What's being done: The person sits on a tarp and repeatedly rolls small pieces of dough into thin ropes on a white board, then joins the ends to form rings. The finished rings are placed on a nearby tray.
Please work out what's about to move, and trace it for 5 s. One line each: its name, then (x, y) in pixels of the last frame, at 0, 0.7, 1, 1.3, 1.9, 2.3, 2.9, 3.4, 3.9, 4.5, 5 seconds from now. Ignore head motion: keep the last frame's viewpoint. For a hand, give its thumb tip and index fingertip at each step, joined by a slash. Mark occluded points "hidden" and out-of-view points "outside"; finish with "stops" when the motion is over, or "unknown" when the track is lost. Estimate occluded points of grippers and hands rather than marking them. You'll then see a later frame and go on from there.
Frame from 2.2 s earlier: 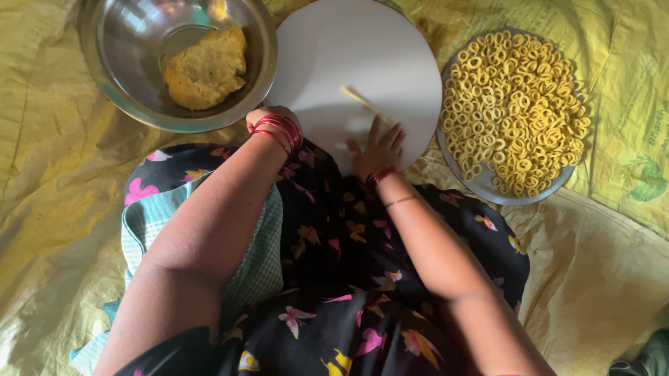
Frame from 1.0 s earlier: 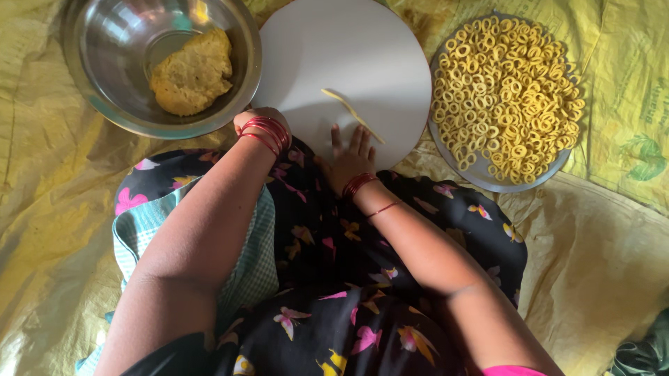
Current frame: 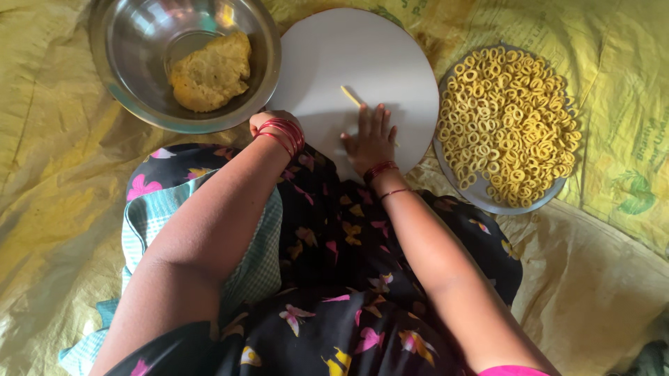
thin yellow dough rope: (365, 109) (361, 116) (347, 135) (356, 114) (357, 117) (349, 128) (343, 127) (355, 119) (328, 130) (347, 119) (371, 107)
left hand: (290, 141)/(284, 139) (288, 141)/(282, 140) (288, 141)/(282, 140) (289, 140)/(283, 139) (289, 142)/(283, 139) (320, 139)/(329, 95) (305, 129)/(300, 84) (309, 106)/(291, 57) (313, 99)/(291, 62) (318, 105)/(301, 83) (317, 106)/(300, 85)
right hand: (342, 134)/(365, 104) (332, 143)/(354, 111) (318, 159)/(332, 126) (338, 137)/(364, 106) (339, 134)/(362, 106) (354, 144)/(375, 114) (343, 139)/(359, 109) (335, 121)/(347, 90) (308, 144)/(321, 108) (319, 142)/(335, 102) (360, 117)/(371, 84)

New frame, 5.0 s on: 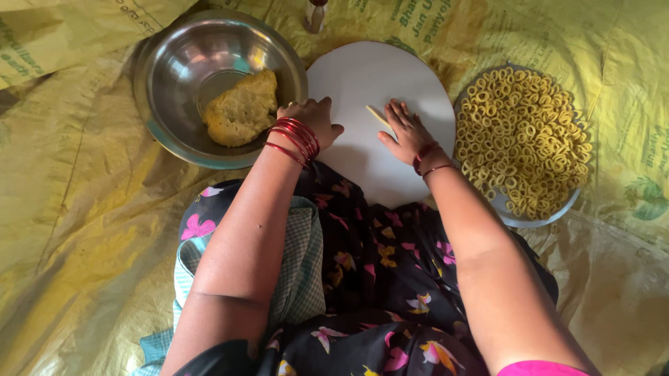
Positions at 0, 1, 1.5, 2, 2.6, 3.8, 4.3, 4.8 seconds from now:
thin yellow dough rope: (389, 125) (377, 145) (399, 129) (390, 140) (385, 141) (394, 138) stops
right hand: (379, 135)/(387, 104) (369, 195)/(378, 152) (400, 154)/(417, 117) (383, 180)/(395, 143) (366, 181)/(381, 145) (397, 160)/(421, 135) (425, 147)/(448, 130) (400, 161)/(431, 141)

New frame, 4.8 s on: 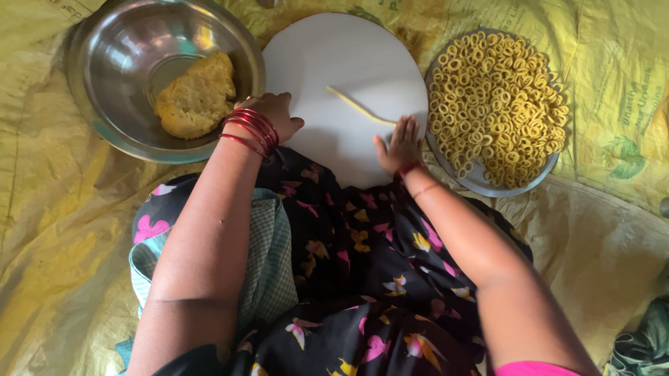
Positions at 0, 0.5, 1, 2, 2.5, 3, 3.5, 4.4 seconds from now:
thin yellow dough rope: (368, 113) (360, 129) (368, 117) (369, 118) (364, 137) (362, 135) (360, 120) (347, 139)
left hand: (300, 121)/(282, 104) (300, 121)/(281, 104) (300, 123)/(281, 106) (296, 132)/(281, 106) (296, 133)/(280, 106) (295, 134)/(279, 111) (296, 135)/(280, 115) (301, 138)/(284, 119)
right hand: (374, 139)/(405, 115) (362, 184)/(390, 155) (376, 138)/(410, 113) (361, 150)/(385, 120) (346, 178)/(365, 145) (342, 176)/(360, 144) (342, 155)/(359, 121) (364, 137)/(368, 123)

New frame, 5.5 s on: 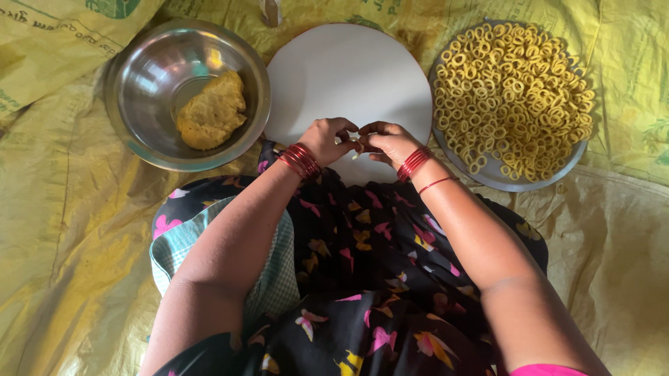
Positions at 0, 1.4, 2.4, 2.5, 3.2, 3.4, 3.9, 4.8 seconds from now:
thin yellow dough rope: (356, 142) (361, 128) (352, 135) (352, 135) (350, 134) (350, 134) (352, 138) (348, 152)
left hand: (355, 148)/(354, 129) (351, 129)/(358, 121) (350, 133)/(353, 128) (350, 133)/(352, 128) (349, 132)/(351, 130) (352, 128)/(352, 129) (353, 134)/(354, 135) (349, 155)/(353, 149)
right hand: (368, 136)/(359, 134) (379, 121)/(377, 108) (363, 127)/(362, 113) (362, 128)/(362, 112) (363, 127)/(361, 101) (363, 130)/(361, 102) (365, 129)/(364, 97) (356, 144)/(340, 114)

